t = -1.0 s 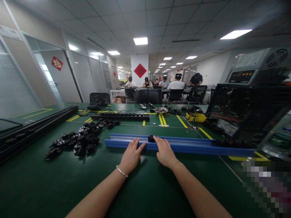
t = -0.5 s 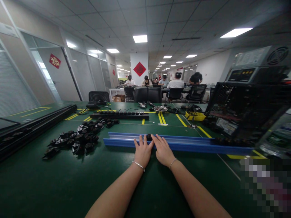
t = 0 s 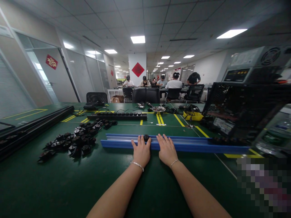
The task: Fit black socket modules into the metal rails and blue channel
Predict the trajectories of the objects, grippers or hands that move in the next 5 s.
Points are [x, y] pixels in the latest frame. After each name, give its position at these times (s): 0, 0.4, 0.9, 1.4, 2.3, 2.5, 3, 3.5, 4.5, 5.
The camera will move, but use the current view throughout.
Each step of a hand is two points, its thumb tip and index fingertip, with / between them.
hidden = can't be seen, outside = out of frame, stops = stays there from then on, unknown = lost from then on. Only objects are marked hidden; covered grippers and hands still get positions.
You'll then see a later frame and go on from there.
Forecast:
black socket module: [146, 138] [138, 138] [132, 138] [125, 137] [112, 137] [109, 136] [106, 136] [103, 136] hidden hidden
left hand: [148, 148]/[150, 138] [142, 148]/[143, 138] [134, 148]/[136, 138] [126, 145]/[129, 137] unknown
right hand: [162, 150]/[157, 137] [162, 150]/[157, 137] [162, 150]/[157, 137] [163, 150]/[157, 137] [163, 150]/[157, 138] [163, 150]/[157, 138] [163, 149]/[157, 138] [163, 150]/[157, 138] [163, 150]/[157, 138] [172, 141]/[170, 132]

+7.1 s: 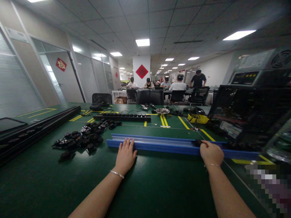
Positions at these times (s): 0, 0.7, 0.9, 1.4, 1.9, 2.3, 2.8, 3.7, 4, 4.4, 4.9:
black socket module: [198, 143] [184, 142] [181, 142] [173, 141] [165, 140] [162, 140] [157, 140] [153, 140] [151, 139] [148, 139] [143, 139]
right hand: [205, 145]/[201, 142] [192, 143]/[188, 141] [189, 144]/[185, 141] [182, 146]/[176, 140] [175, 147]/[168, 139] [172, 149]/[165, 139] [167, 152]/[160, 138] [174, 151]/[169, 139] stops

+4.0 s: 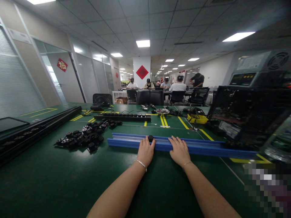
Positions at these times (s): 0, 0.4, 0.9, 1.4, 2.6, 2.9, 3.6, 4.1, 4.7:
black socket module: [151, 139] [148, 138] [143, 138] [138, 138] [125, 136] [123, 136] [117, 136] [112, 136] [110, 135]
left hand: [151, 147]/[154, 139] [149, 149]/[152, 139] [145, 149]/[147, 139] [139, 149]/[141, 138] [125, 145]/[129, 137] [122, 145]/[126, 137] [116, 144]/[120, 137] [112, 142]/[115, 136] [110, 143]/[114, 137]

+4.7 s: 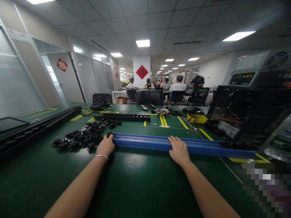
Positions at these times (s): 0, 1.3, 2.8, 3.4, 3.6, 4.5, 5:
left hand: [110, 143]/[113, 136] [109, 142]/[108, 134] [106, 138]/[110, 134] [105, 139]/[109, 135] [106, 138]/[109, 136] [104, 142]/[105, 140] [135, 144]/[135, 137]
right hand: [173, 150]/[169, 139] [173, 149]/[169, 138] [172, 150]/[169, 144] [171, 150]/[168, 145] [171, 149]/[168, 145] [170, 149]/[169, 145] [190, 140]/[191, 135]

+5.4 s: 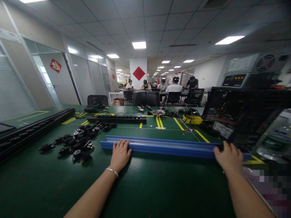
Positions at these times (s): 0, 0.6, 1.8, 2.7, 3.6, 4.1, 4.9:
black socket module: [220, 147] [219, 148] [204, 145] [193, 144] [185, 144] [181, 144] [173, 144]
right hand: [217, 147]/[226, 143] [218, 147]/[223, 143] [207, 147]/[206, 142] [197, 146]/[194, 140] [187, 146]/[186, 140] [183, 147]/[182, 140] [177, 148]/[175, 141]

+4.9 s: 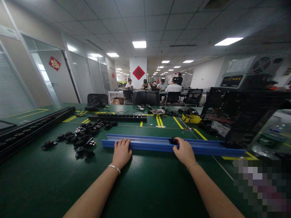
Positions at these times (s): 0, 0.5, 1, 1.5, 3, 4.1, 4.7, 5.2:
black socket module: [173, 141] [169, 141] [167, 141] [164, 140] [154, 140] [149, 139] [142, 139] [135, 138]
left hand: [129, 149]/[131, 140] [130, 149]/[131, 140] [129, 149]/[131, 140] [129, 149]/[131, 139] [132, 150]/[134, 138] [149, 148]/[153, 140] [141, 145]/[146, 139] [135, 145]/[140, 139]
right hand: [176, 145]/[174, 139] [173, 146]/[171, 140] [170, 149]/[168, 140] [168, 151]/[165, 140] [160, 152]/[158, 141] [165, 153]/[160, 142] unknown

